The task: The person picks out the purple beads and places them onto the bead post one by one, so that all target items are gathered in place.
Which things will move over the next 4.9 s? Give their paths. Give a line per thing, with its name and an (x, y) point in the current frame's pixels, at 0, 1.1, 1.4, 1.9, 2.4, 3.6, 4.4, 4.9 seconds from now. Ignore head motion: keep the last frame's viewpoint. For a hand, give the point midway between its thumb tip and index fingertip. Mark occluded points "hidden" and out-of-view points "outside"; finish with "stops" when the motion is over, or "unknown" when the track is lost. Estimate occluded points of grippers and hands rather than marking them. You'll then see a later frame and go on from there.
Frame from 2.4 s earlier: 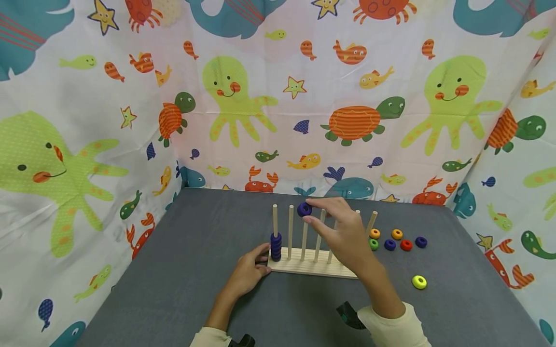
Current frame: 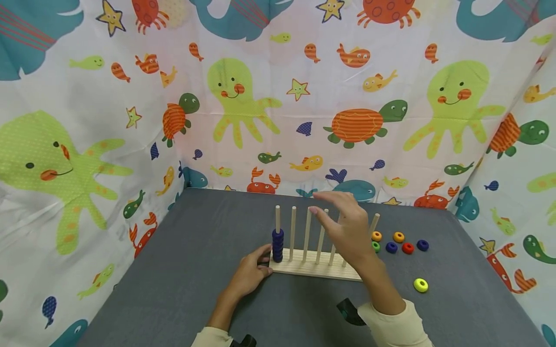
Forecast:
right hand: (315, 203) (406, 211) (417, 216) (421, 226) (424, 239) (421, 245) stops

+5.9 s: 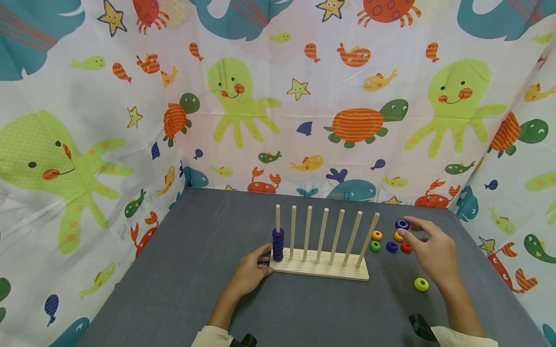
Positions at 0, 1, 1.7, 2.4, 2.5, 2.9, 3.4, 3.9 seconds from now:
purple bead: (402, 225) (387, 206) (358, 206) (330, 209) (326, 208) (314, 206) (298, 207) (285, 208)
right hand: (401, 223) (388, 207) (360, 209) (333, 211) (329, 210) (317, 208) (301, 208) (288, 207)

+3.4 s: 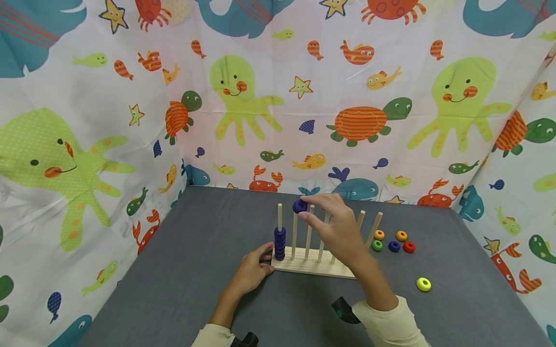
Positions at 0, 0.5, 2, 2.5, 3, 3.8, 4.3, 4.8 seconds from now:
purple bead: (300, 206) (287, 207) (280, 225) stops
right hand: (303, 207) (290, 207) (288, 203) (308, 202) (347, 204) (391, 209) (404, 212) (404, 218)

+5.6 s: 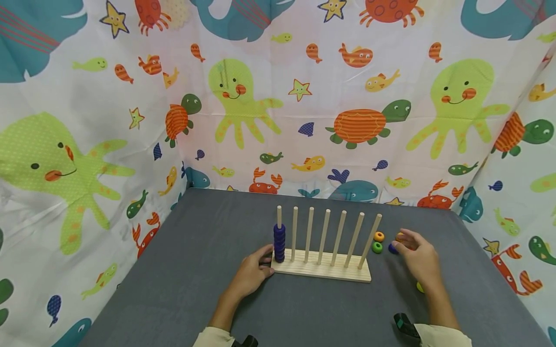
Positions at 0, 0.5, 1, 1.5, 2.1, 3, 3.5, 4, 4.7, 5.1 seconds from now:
purple bead: (393, 248) (393, 248) (392, 253) (392, 254) (397, 244) (394, 215) (384, 208) (358, 207) (312, 211) (296, 210)
right hand: (396, 234) (393, 242) (390, 248) (392, 251) (396, 242) (395, 213) (385, 206) (360, 207) (317, 212) (301, 209)

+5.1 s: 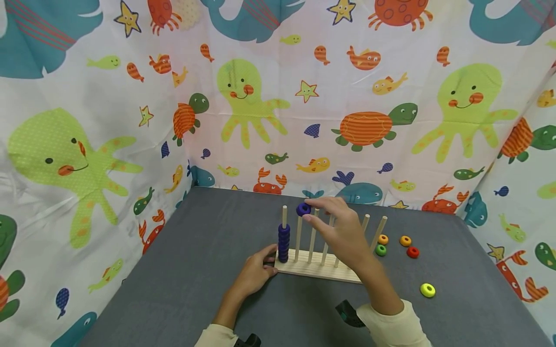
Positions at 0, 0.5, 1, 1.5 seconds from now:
purple bead: (303, 209) (293, 207) (288, 206) (284, 210)
right hand: (307, 210) (296, 208) (291, 207) (289, 206)

